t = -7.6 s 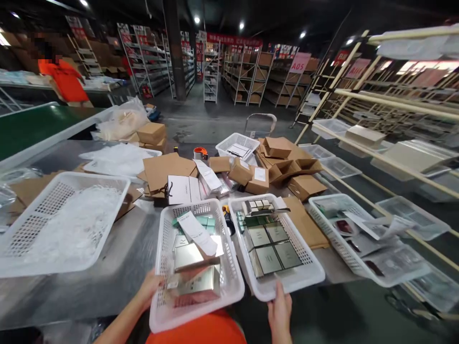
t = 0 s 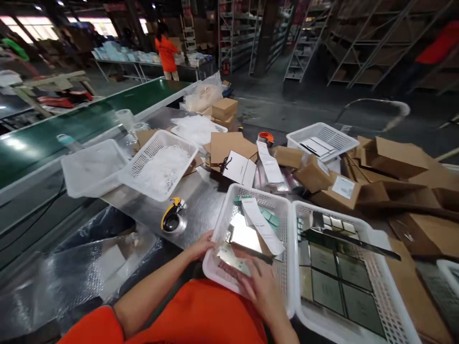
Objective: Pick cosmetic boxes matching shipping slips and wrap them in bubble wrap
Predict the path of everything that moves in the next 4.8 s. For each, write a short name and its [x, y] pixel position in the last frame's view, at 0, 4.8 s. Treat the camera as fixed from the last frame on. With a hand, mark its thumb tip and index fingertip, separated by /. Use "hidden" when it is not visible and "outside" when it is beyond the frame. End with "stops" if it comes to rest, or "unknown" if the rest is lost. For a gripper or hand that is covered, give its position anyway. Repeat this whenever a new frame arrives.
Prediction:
long bubble wrap strip: [75, 282] [41, 254]
right hand: [263, 274]/[263, 261] [237, 264]/[234, 251]

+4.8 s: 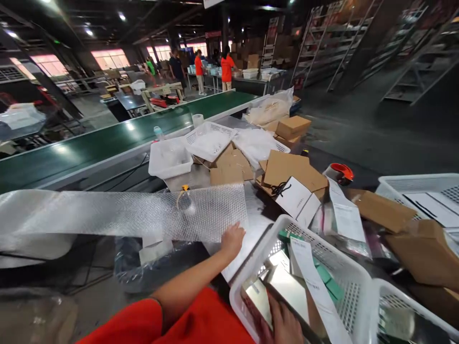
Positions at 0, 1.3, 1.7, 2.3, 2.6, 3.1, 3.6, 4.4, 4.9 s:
yellow and black tape dispenser: [186, 200] [188, 186] [184, 180] stops
long bubble wrap strip: [133, 214] [140, 216] [145, 220] [161, 223] [153, 222] stops
shiny gold cosmetic box: [260, 304] [260, 304] [260, 304] [266, 302] [262, 311] [286, 339] [250, 272] [222, 219] [214, 218]
left hand: [244, 232]/[247, 237] [187, 184]/[185, 183] [207, 217]/[212, 205] [207, 229]/[211, 217] [200, 222]/[203, 212] [200, 224]/[204, 212] [201, 226]/[207, 212] [205, 233]/[209, 213] [202, 231]/[207, 213]

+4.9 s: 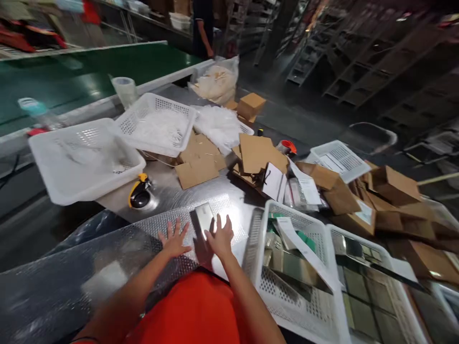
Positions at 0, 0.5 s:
left hand: [196, 247]/[193, 223] [193, 231]/[191, 221]
right hand: [210, 232]/[221, 217] [338, 280]/[337, 285]

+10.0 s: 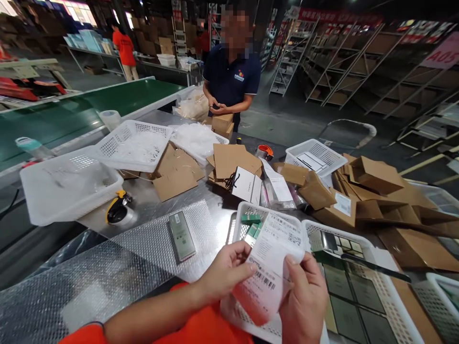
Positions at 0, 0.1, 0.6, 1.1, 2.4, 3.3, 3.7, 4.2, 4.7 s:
long white shipping slip: [270, 265] [266, 267] [261, 265] [261, 266] [257, 270] stops
left hand: [264, 266]/[258, 265] [259, 258]/[253, 257] [253, 248]/[243, 251] [250, 253]/[242, 254] [241, 264]/[238, 259] [241, 268]/[237, 262] stops
right hand: [287, 254]/[287, 253] [283, 256]/[283, 256] [275, 262]/[273, 257] [270, 269]/[269, 263] [265, 277]/[264, 272] stops

